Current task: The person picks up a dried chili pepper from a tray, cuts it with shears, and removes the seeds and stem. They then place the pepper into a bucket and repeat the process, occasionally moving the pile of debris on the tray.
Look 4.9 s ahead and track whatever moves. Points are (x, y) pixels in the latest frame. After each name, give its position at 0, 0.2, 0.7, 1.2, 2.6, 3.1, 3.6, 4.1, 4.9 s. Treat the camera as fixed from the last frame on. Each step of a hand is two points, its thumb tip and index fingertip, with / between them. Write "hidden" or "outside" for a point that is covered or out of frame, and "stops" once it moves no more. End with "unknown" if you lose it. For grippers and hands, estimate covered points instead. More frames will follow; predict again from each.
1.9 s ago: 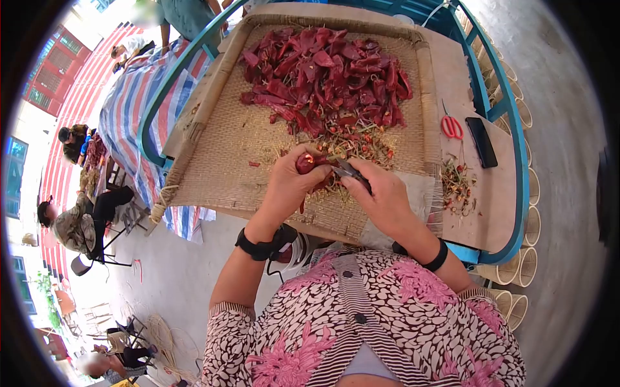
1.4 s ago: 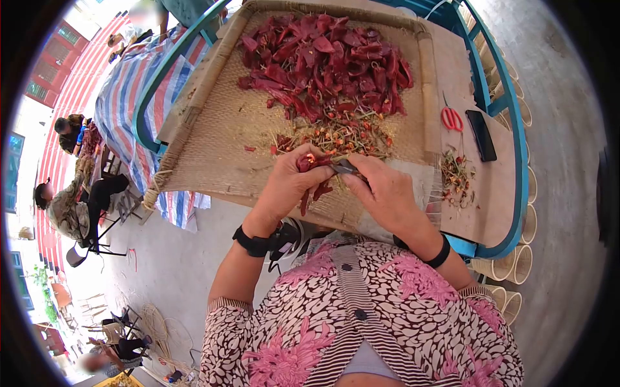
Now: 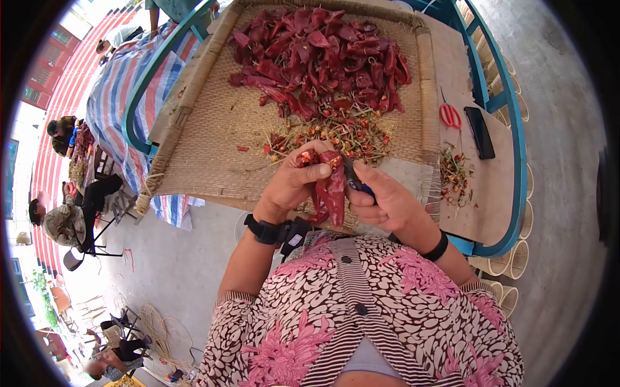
small blue-handled shears: (355, 178) (352, 172) (346, 160) (341, 162) (365, 163) (346, 189) (348, 171) (345, 174) (338, 180)
bunch of dried red chili peppers: (309, 162) (311, 159) (312, 159) (310, 161) (236, 175) (256, 198) (265, 201) (287, 181) (295, 183)
dried red chili pepper: (334, 193) (328, 205) (324, 212) (324, 212) (324, 212) (324, 212) (329, 176) (317, 167) (309, 175)
left hand: (329, 167)/(329, 159) (330, 159)/(330, 149) (331, 158)/(329, 153) (329, 162)/(328, 160) (241, 166)/(246, 158) (271, 195)/(268, 178) (279, 193)/(277, 180) (300, 168)/(302, 163) (313, 181)/(312, 177)
right hand: (359, 160)/(353, 184) (355, 163)/(345, 175) (342, 166)/(347, 155) (340, 168)/(344, 157) (354, 165)/(349, 177) (340, 200)/(348, 191) (333, 191)/(332, 187) (338, 176)/(338, 170) (341, 190)/(343, 170)

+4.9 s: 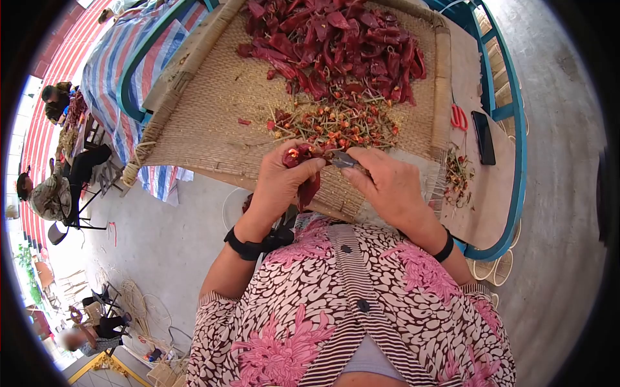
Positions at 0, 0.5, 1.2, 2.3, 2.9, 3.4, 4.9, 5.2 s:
small blue-handled shears: (346, 162) (338, 169) (343, 168) (404, 138) (353, 159) (365, 157) hidden hidden
bunch of dried red chili peppers: (299, 161) (299, 166) (303, 165) (294, 178) (214, 220) hidden hidden hidden
dried red chili pepper: (317, 153) (313, 158) (317, 150) (320, 173) hidden hidden hidden hidden
left hand: (320, 160)/(319, 155) (321, 167)/(319, 159) (327, 167)/(322, 159) (316, 179)/(307, 173) (217, 211)/(215, 209) (206, 195)/(194, 190) (333, 144)/(336, 122) (316, 148)/(320, 131)
right hand: (349, 173)/(353, 152) (348, 174)/(341, 168) (349, 173)/(342, 169) (415, 128)/(392, 136) (358, 162)/(359, 142) (365, 169)/(370, 145) (357, 136)/(359, 124) (358, 142)/(357, 137)

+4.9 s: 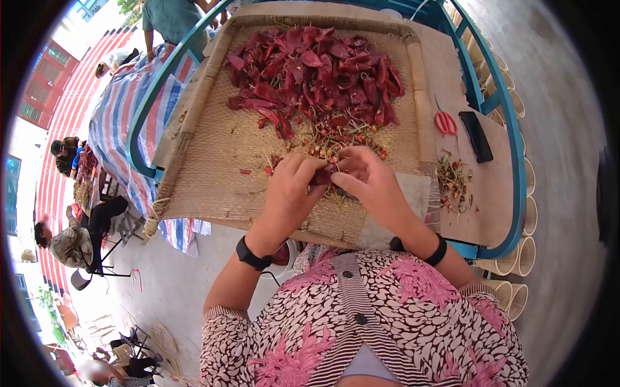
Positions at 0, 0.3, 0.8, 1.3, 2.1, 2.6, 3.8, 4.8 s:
dark red dried chili pepper: (323, 175) (316, 179) (314, 182) (306, 187) (325, 205) hidden (305, 215) (278, 159)
left hand: (322, 183)/(321, 164) (309, 189)/(309, 174) (308, 188)/(305, 175) (303, 195)/(305, 175) (313, 213)/(320, 197) (318, 217)/(328, 197) (318, 228)/(320, 220) (276, 135)/(287, 121)
right hand: (340, 173)/(342, 160) (343, 177)/(342, 173) (331, 186)/(334, 171) (332, 191)/(332, 179) (333, 207)/(332, 204) (324, 211)/(332, 212) (325, 211)/(322, 214) (341, 184)/(340, 165)

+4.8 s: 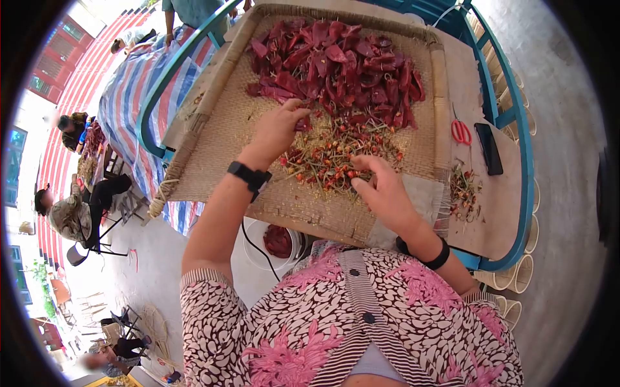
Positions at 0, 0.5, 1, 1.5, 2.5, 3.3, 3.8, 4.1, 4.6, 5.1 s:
small blue-handled shears: (362, 189) (362, 189) (362, 189) (362, 189) (362, 189) (362, 189) (362, 189) (362, 189) (385, 185) (406, 179)
dark red dried chili pepper: (297, 150) (287, 121) (301, 174) (237, 248) hidden hidden hidden hidden hidden hidden
pointed red dried chili pepper: (302, 120) (326, 131) (325, 170) (243, 240) hidden hidden hidden hidden hidden hidden
small red dried chili pepper: hidden hidden hidden hidden hidden (329, 180) (335, 185) (332, 186) (326, 189) (316, 184)
left hand: (293, 126)/(305, 113) (310, 127)/(310, 121) (326, 175)/(327, 161) (253, 248)/(247, 236) (278, 116)/(292, 103) (339, 182)/(332, 180) (334, 191)/(336, 179) (334, 189)/(336, 179) (332, 191)/(333, 183) (319, 186)/(323, 181)
right hand: (356, 182)/(357, 162) (362, 177)/(359, 163) (342, 189)/(334, 186) (357, 186)/(351, 181) (347, 217)/(341, 211) (348, 181)/(348, 170) (349, 186)/(350, 179) (342, 187)/(345, 182) (393, 195)/(397, 183) (408, 184)/(412, 169)

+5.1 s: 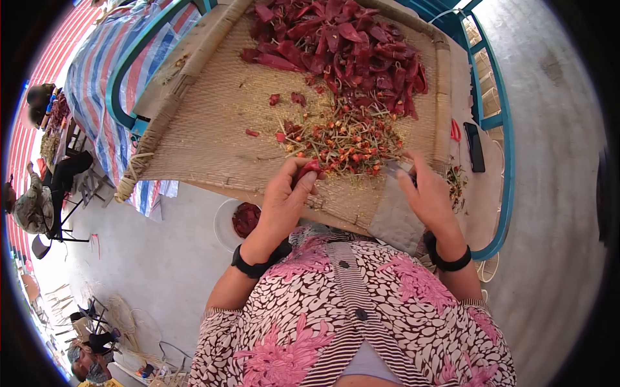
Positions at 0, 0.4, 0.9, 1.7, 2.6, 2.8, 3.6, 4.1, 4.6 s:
small blue-handled shears: (400, 170) (366, 183) (349, 181) (348, 182) (347, 192) (347, 191) (368, 171) (362, 177) (370, 178)
small red dried chili pepper: (310, 170) (317, 172) (312, 174) (315, 175) (319, 174) (320, 171) (285, 170) (293, 79) (291, 39)
left hand: (314, 173)/(317, 167) (320, 177)/(322, 171) (311, 175)/(314, 168) (318, 180)/(319, 172) (316, 179)/(320, 175) (317, 176)/(320, 171) (290, 174)/(285, 157) (293, 90)/(286, 76) (305, 47)/(296, 35)
right hand: (405, 177)/(408, 161) (359, 189)/(358, 170) (350, 188)/(349, 167) (351, 190)/(351, 174) (354, 176)/(345, 196) (354, 175)/(343, 193) (365, 172)/(363, 156) (365, 185)/(369, 156) (376, 180)/(379, 157)

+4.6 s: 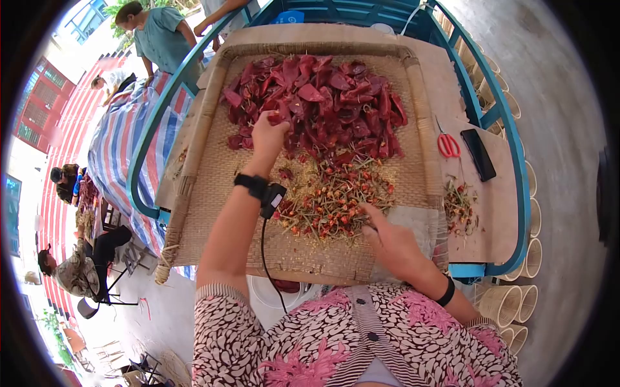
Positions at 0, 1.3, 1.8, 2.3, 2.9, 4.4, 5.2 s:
small blue-handled shears: (371, 224) (354, 235) (360, 232) (363, 248) (367, 238) (325, 248) (334, 239)
small red dried chili pepper: (275, 119) (265, 293) hidden hidden hidden hidden hidden
dried red chili pepper: hidden hidden hidden hidden (253, 155) (306, 248) (310, 244)
left hand: (288, 123)/(279, 113) (274, 293)/(273, 292) (281, 292)/(283, 284) (259, 143)/(264, 125) (260, 164)/(250, 154) (313, 248)/(310, 236) (305, 252)/(313, 243)
right hand: (366, 231)/(367, 209) (350, 239)/(339, 214) (357, 242)/(350, 222) (362, 256)/(350, 239) (361, 250)/(356, 238) (318, 247)/(324, 236) (326, 230)/(325, 240)

